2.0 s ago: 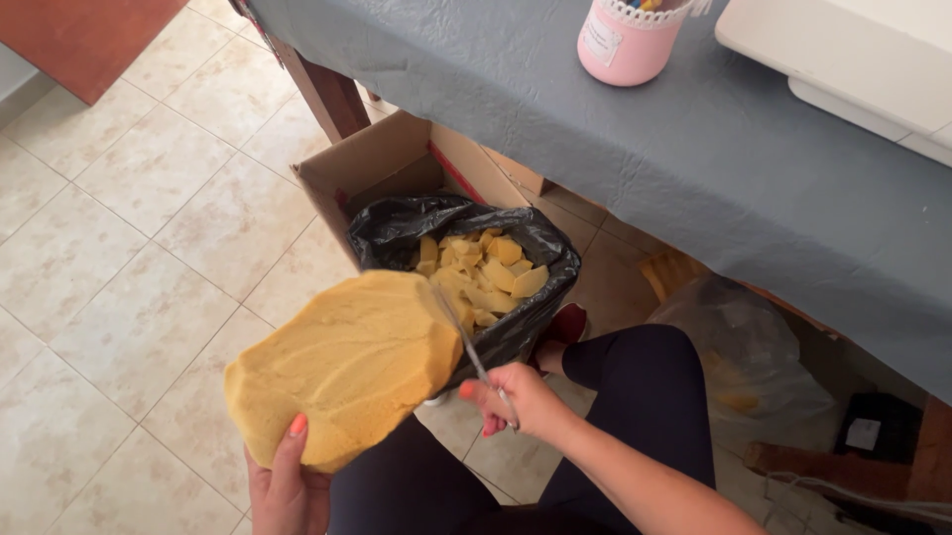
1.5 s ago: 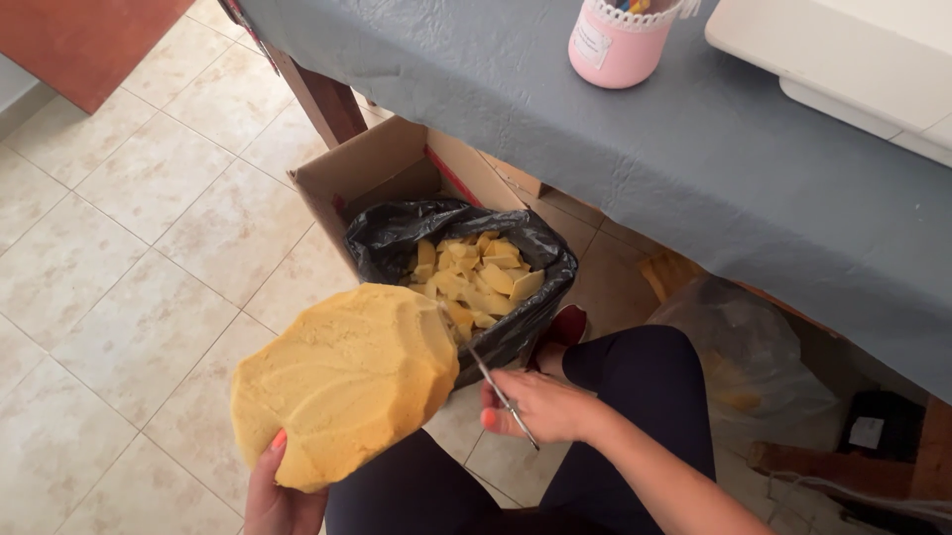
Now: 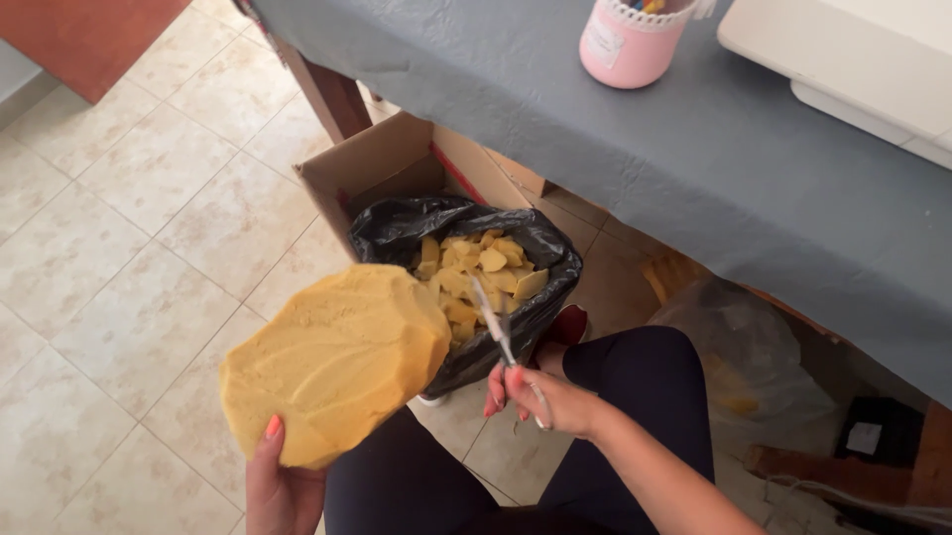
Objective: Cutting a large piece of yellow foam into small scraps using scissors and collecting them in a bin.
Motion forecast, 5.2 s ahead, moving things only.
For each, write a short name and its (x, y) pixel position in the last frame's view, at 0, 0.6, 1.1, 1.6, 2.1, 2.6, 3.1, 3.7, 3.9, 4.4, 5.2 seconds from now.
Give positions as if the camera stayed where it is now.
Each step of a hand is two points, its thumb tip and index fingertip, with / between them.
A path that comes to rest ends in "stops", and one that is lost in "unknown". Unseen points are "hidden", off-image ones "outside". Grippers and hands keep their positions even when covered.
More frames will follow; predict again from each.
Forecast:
large yellow foam block: (335, 366) (300, 310) (415, 308) (393, 425) (336, 394) (328, 393) (332, 392) (330, 399) (336, 393) (339, 394) (340, 401)
metal scissors: (506, 351) (547, 357) (549, 314) (507, 335) (552, 340) (577, 381) (569, 371) (496, 369) (494, 355) (495, 348) (494, 342)
left hand: (276, 418)/(281, 370) (306, 404)/(247, 377) (447, 447)/(421, 401) (309, 494)/(281, 357) (278, 452)/(218, 375) (284, 445)/(227, 379) (293, 447)/(233, 383) (304, 464)/(230, 408) (312, 458)/(240, 410) (313, 450)/(245, 403) (305, 456)/(249, 395)
right hand: (507, 372)/(501, 404) (531, 402)/(499, 370) (503, 359)/(486, 340) (491, 397)/(480, 364) (549, 380)/(540, 366) (565, 433)/(554, 405) (556, 421)/(560, 412) (475, 407)/(518, 379) (484, 390)/(514, 384) (485, 384)/(514, 397) (491, 387)/(531, 358)

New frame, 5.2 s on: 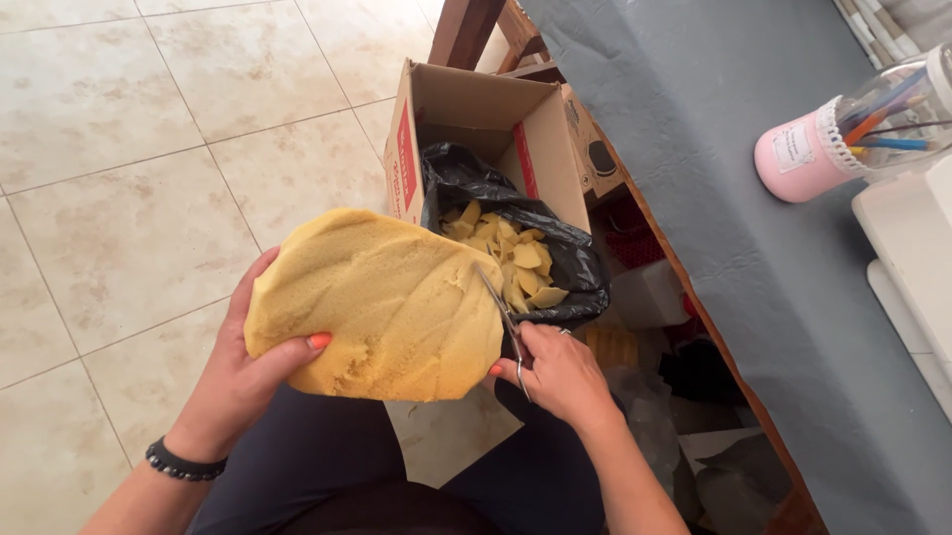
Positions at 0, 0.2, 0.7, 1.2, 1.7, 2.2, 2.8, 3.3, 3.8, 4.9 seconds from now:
large yellow foam block: (375, 308) (372, 305) (379, 305) (376, 318) (379, 309) (370, 311) (368, 329) (380, 304) (373, 301) (381, 287)
metal scissors: (509, 330) (506, 331) (512, 329) (520, 354) (507, 346) (524, 336) (512, 348) (505, 338) (513, 331) (496, 332)
left hand: (319, 342)/(284, 251) (317, 337)/(284, 250) (326, 327)/(299, 245) (308, 333)/(291, 243) (314, 319)/(295, 243) (300, 326)/(296, 260) (299, 320)/(312, 277) (316, 306)/(325, 265) (311, 304)/(316, 252) (317, 304)/(315, 258)
right hand: (489, 368)/(531, 361) (489, 366)/(522, 369) (497, 366)/(520, 387) (497, 390)/(527, 373) (485, 375)/(505, 389) (516, 370)/(520, 379) (514, 396)/(516, 389) (494, 367)/(503, 385) (500, 363)/(516, 385) (471, 360)/(504, 384)

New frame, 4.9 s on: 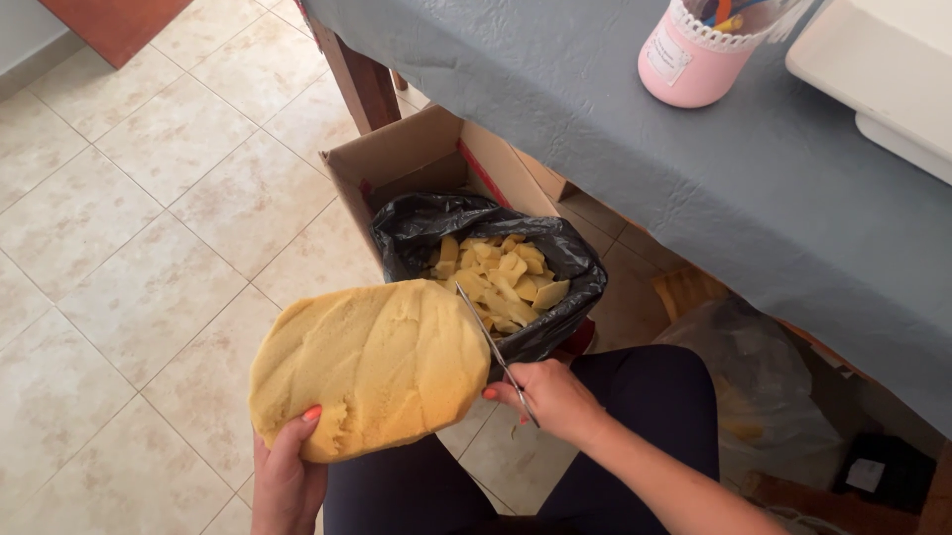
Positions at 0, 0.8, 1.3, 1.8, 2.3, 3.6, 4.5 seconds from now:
large yellow foam block: (369, 369) (365, 379) (356, 370) (340, 359) (353, 372) (361, 360) (356, 359)
metal scissors: (498, 358) (494, 379) (497, 369) (498, 378) (486, 360) (489, 364) (488, 388)
left hand: (313, 414)/(302, 372) (312, 418)/(307, 376) (299, 412)/(297, 366) (293, 409)/(267, 359) (330, 439)/(256, 392) (324, 418)/(277, 380) (314, 415)/(294, 372)
right hand: (485, 395)/(526, 406) (479, 420)/(514, 412) (478, 409)/(511, 426) (479, 433)/(519, 402) (465, 405)/(520, 397) (466, 401)/(508, 404) (478, 414)/(484, 417)

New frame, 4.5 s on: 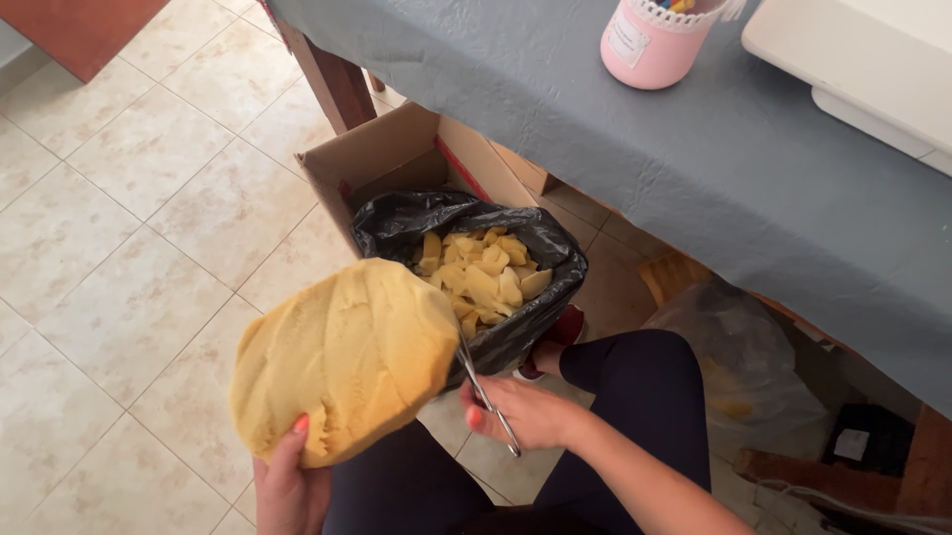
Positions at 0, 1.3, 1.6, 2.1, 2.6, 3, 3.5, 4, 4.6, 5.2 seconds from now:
large yellow foam block: (344, 363) (322, 363) (309, 363) (401, 387) (419, 380) (376, 384) (301, 366) (417, 349) (406, 354) (435, 406)
metal scissors: (478, 383) (492, 341) (525, 358) (560, 323) (546, 303) (565, 323) (526, 386) (535, 444) (539, 390) (577, 351)
left hand: (303, 422)/(280, 380) (280, 425)/(260, 375) (285, 435)/(197, 388) outside/(320, 420) outside/(373, 423) (366, 473)/(351, 383) (328, 447)/(306, 378) (407, 485)/(383, 427) (330, 437)/(315, 356) (373, 396)/(412, 352)
right hand: (467, 409)/(475, 412) (490, 375)/(505, 407) (511, 397)/(486, 383) (485, 378)/(488, 320) (494, 362)/(498, 304) (527, 368)/(531, 354) (520, 437)/(512, 414) (511, 469)/(485, 431) (525, 440)/(530, 436) (566, 401)/(553, 400)

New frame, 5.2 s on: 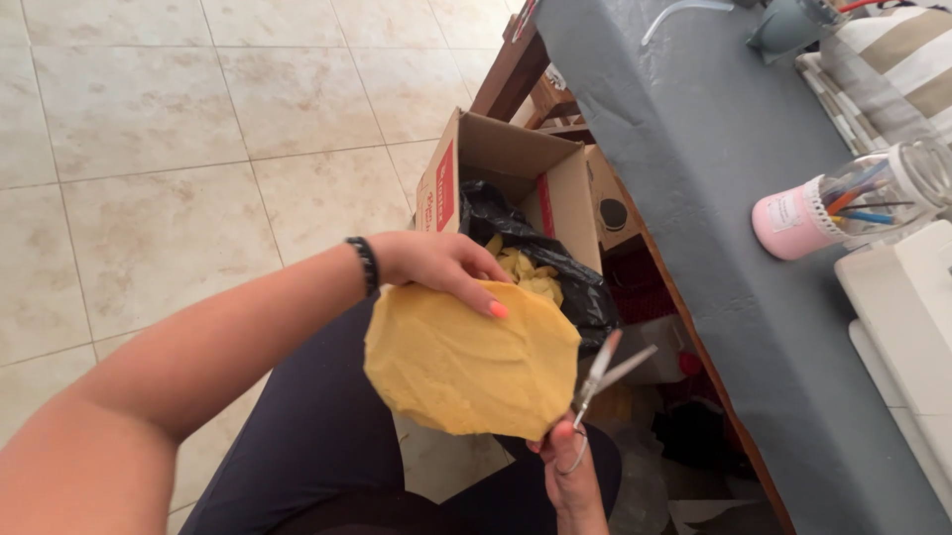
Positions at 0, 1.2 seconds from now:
large yellow foam block: (473, 360) (518, 339)
left hand: (500, 311)/(512, 304) (459, 329)/(456, 263)
right hand: (559, 426)/(536, 421) (556, 403)/(548, 382)

